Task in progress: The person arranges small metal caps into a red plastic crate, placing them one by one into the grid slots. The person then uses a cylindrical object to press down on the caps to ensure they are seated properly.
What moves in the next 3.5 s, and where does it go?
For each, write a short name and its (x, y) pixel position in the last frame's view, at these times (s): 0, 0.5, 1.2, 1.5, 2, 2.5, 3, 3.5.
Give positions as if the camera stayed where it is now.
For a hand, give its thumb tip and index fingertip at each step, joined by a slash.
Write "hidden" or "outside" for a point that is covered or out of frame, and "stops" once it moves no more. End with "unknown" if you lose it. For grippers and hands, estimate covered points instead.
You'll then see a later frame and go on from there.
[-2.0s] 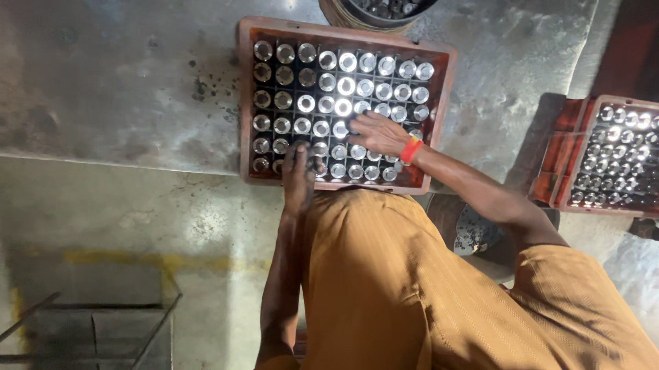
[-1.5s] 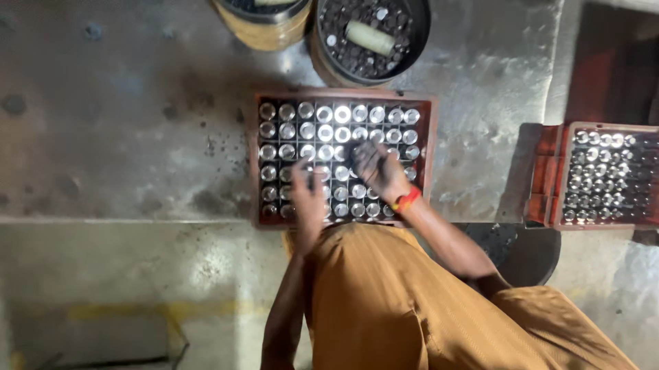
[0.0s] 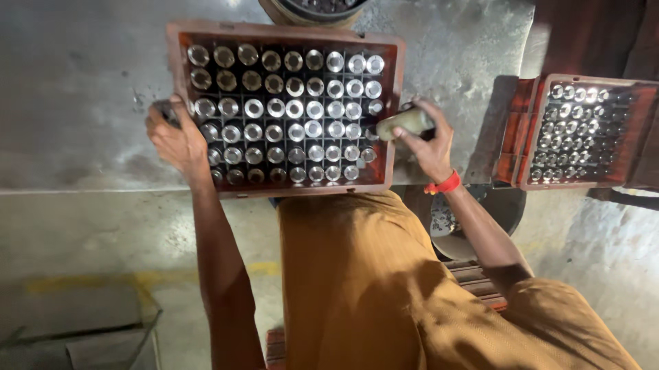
pale plastic cylinder: (405, 124) (387, 160) (419, 81) (422, 56) (393, 42) (363, 72) (374, 87) (373, 108)
left hand: (176, 97)/(165, 105) (167, 91)/(139, 99) (170, 90)/(151, 97) (175, 90)/(159, 101) (179, 97)/(168, 108) (180, 93)/(172, 104) (178, 94)/(158, 96) (180, 94)/(168, 102)
right hand: (395, 130)/(415, 99) (383, 170)/(389, 152) (399, 93)/(406, 75) (408, 70)/(437, 41) (366, 58)/(380, 31) (360, 94)/(367, 72) (371, 100)/(380, 77) (368, 116)/(376, 97)

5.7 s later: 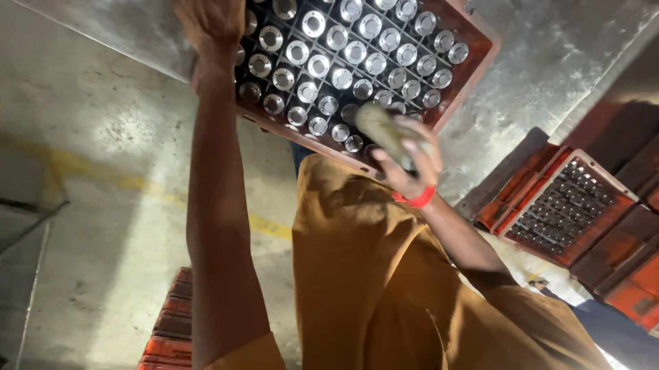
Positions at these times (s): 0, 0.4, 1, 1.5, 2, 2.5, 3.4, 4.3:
pale plastic cylinder: (385, 134) (346, 116) (356, 94) (392, 70) (425, 49) (419, 35) outside (399, 13)
right hand: (366, 150)/(384, 136) (345, 138)/(351, 124) (352, 111)/(364, 90) (374, 81)/(393, 68) (403, 60)/(435, 39) (412, 43)/(441, 18) outside (380, 21)/outside

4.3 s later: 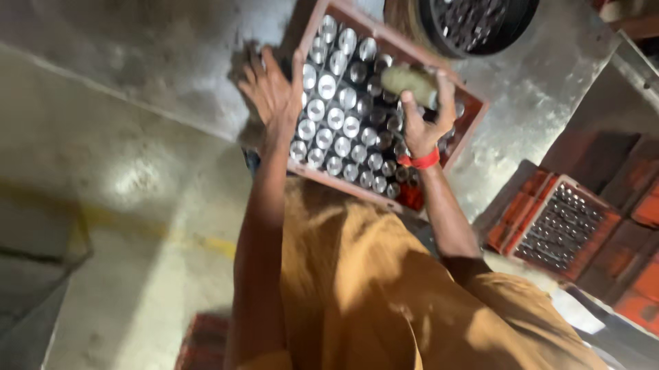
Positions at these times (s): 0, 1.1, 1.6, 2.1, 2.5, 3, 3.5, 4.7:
pale plastic cylinder: (411, 85) (377, 131) (358, 152) (360, 172) (345, 140) (334, 124) (309, 140) (335, 76)
handful of small metal caps: (255, 51) (255, 51) (255, 51) (263, 56) (269, 60) (244, 100) stops
left hand: (298, 55)/(267, 48) (302, 47)/(273, 38) (304, 47)/(275, 38) (305, 47)/(273, 39) (289, 50)/(275, 33) (262, 91)/(250, 85) (257, 93)/(245, 87) (262, 98)/(252, 97)
right hand: (396, 91)/(422, 70) (363, 142)/(374, 128) (352, 164)/(357, 149) (354, 180)/(366, 177) (337, 155)/(340, 136) (327, 135)/(350, 115) (301, 159)/(301, 144) (322, 91)/(329, 71)

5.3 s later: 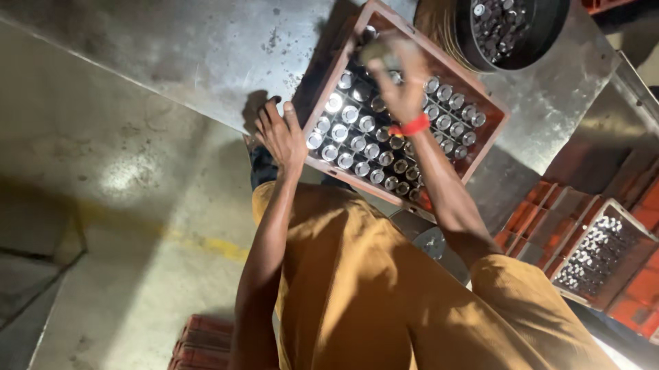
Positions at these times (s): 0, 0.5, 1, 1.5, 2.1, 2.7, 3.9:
pale plastic cylinder: (383, 53) (401, 36) (419, 44) (414, 61) (412, 88) (402, 174) (397, 1)
left hand: (289, 104)/(279, 100) (287, 103)/(277, 99) (287, 105)/(277, 100) (285, 105)/(277, 101) (283, 103)/(276, 100) (344, 138)/(333, 122) (348, 29)/(324, 6)
right hand: (372, 62)/(381, 42) (396, 42)/(415, 21) (409, 45)/(432, 22) (411, 54)/(435, 27) (400, 92)/(417, 73) (415, 171)/(441, 154) (437, 191)/(438, 183)

